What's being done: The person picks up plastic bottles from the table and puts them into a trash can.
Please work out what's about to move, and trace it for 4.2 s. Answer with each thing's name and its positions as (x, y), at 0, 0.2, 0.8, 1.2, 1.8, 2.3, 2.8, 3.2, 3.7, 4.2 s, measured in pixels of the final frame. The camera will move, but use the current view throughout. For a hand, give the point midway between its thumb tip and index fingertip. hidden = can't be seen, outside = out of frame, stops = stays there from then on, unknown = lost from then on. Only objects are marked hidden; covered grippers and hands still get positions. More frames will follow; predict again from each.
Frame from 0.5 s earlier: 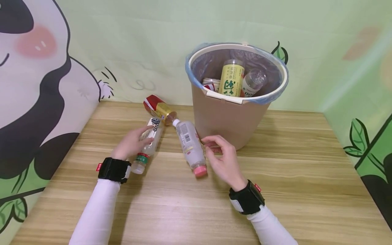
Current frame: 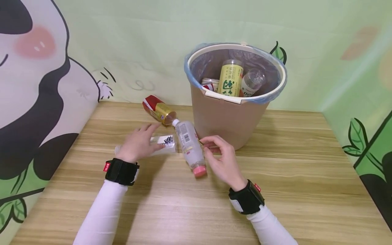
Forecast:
clear bottle with white cap and green neck label: (153, 146) (156, 144) (157, 143) (163, 132) (181, 136) (189, 138) (198, 139) (200, 140) (204, 139) (210, 133)
left hand: (163, 133) (166, 138) (164, 138) (167, 126) (179, 130) (185, 131) (191, 133) (190, 130) (182, 123) (179, 119)
right hand: (200, 144) (201, 144) (202, 144) (202, 144) (202, 142) (200, 139) (201, 139) (201, 139) (204, 138) (209, 133)

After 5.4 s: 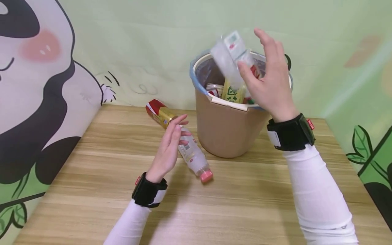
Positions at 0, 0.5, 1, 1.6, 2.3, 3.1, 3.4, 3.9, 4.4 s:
clear bottle with white cap and green neck label: (236, 61) (232, 87) stops
translucent bottle with pink cap: (194, 154) (194, 154) (194, 154) (194, 154) (194, 154) (192, 152) (194, 158) (196, 163) (196, 156)
left hand: (183, 120) (182, 120) (187, 126) (186, 135) (184, 140) (182, 139) (181, 138) (183, 139) (178, 128)
right hand: (242, 53) (244, 66) (250, 94) (233, 135) (204, 150) (194, 162) (200, 165) (199, 162) (198, 157)

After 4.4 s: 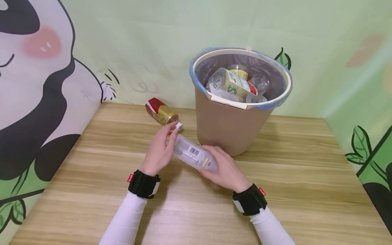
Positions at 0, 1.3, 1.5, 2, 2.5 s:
translucent bottle with pink cap: (195, 154) (197, 137) (190, 133) (158, 69) (192, 24)
left hand: (177, 126) (187, 128) (181, 124) (150, 68) (178, 15)
right hand: (197, 156) (206, 145) (213, 140) (239, 121) (251, 104)

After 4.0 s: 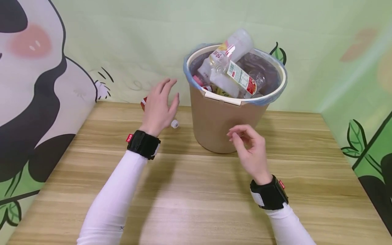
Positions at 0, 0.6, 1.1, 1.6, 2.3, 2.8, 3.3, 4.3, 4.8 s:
red and gold labeled bottle: (157, 112) (157, 112) (159, 111) (162, 114) (172, 137) (174, 135) (174, 135) (178, 133) (193, 142)
left hand: (177, 90) (168, 107) (171, 109) (171, 117) (176, 142) (179, 126) (176, 132) (174, 123) (187, 132)
right hand: (227, 132) (212, 141) (211, 143) (212, 144) (214, 144) (216, 143) (216, 143) (216, 143) (209, 141)

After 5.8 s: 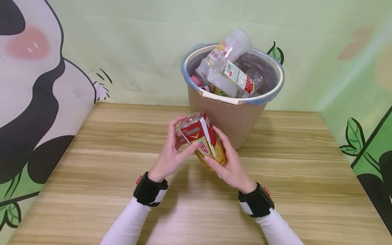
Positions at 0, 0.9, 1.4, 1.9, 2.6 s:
red and gold labeled bottle: (203, 142) (206, 140) (209, 134) (224, 105) (265, 33)
left hand: (191, 130) (178, 124) (177, 123) (179, 115) (203, 103)
right hand: (205, 141) (208, 141) (211, 137) (230, 106) (266, 38)

